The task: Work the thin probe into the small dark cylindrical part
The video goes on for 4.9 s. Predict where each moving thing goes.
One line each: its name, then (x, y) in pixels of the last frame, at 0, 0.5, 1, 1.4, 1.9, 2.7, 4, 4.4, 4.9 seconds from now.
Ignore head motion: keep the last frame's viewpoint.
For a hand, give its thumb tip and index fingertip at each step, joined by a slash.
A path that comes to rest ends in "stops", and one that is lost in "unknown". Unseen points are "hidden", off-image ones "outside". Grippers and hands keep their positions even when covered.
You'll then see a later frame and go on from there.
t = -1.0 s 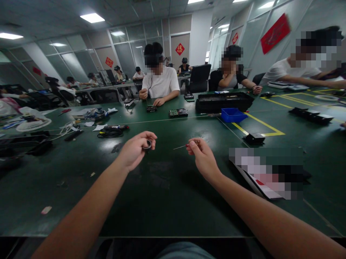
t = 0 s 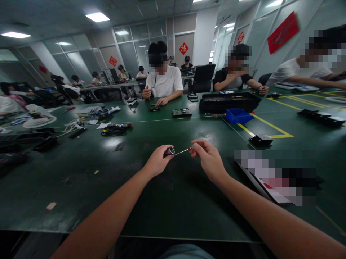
left hand: (172, 156)/(174, 147) (174, 157)/(176, 147) (174, 156)/(176, 147) (174, 156)/(177, 147) (174, 158)/(177, 148) (174, 158)/(177, 149) (172, 158)/(175, 149) (172, 159)/(176, 149) (169, 150)/(169, 141)

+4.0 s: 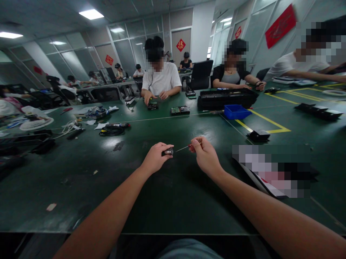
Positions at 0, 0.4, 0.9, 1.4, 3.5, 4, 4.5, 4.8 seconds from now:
small dark cylindrical part: (168, 152) (168, 153) (163, 145) (165, 151) hidden hidden hidden hidden
small dark cylindrical part: hidden hidden hidden hidden hidden hidden (72, 139) (115, 133)
left hand: (170, 156)/(174, 147) (171, 157)/(174, 147) (168, 148)/(167, 140) (169, 151)/(172, 150) unknown
right hand: (193, 139)/(191, 143) (193, 140)/(190, 143) (194, 140)/(191, 142) (193, 140)/(190, 143) (189, 142)/(186, 145) stops

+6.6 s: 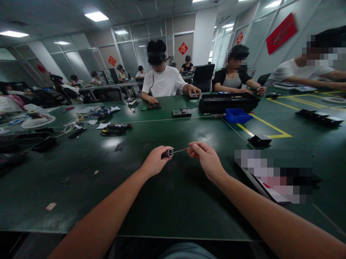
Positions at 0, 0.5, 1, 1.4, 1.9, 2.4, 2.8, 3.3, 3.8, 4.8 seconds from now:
right hand: (192, 144)/(189, 145) (190, 144)/(188, 150) (186, 147)/(191, 159) (187, 148)/(184, 151) (186, 149)/(184, 153) (192, 142)/(188, 146) (196, 140)/(193, 145) (192, 143)/(189, 146) (190, 143)/(190, 151) (189, 145)/(188, 146)

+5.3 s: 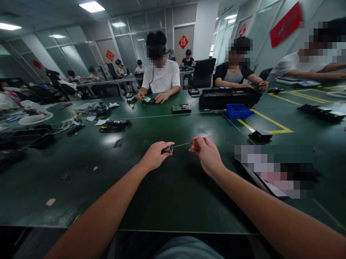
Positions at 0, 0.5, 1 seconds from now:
right hand: (198, 135)/(193, 140) (191, 139)/(189, 143) (192, 140)/(189, 143)

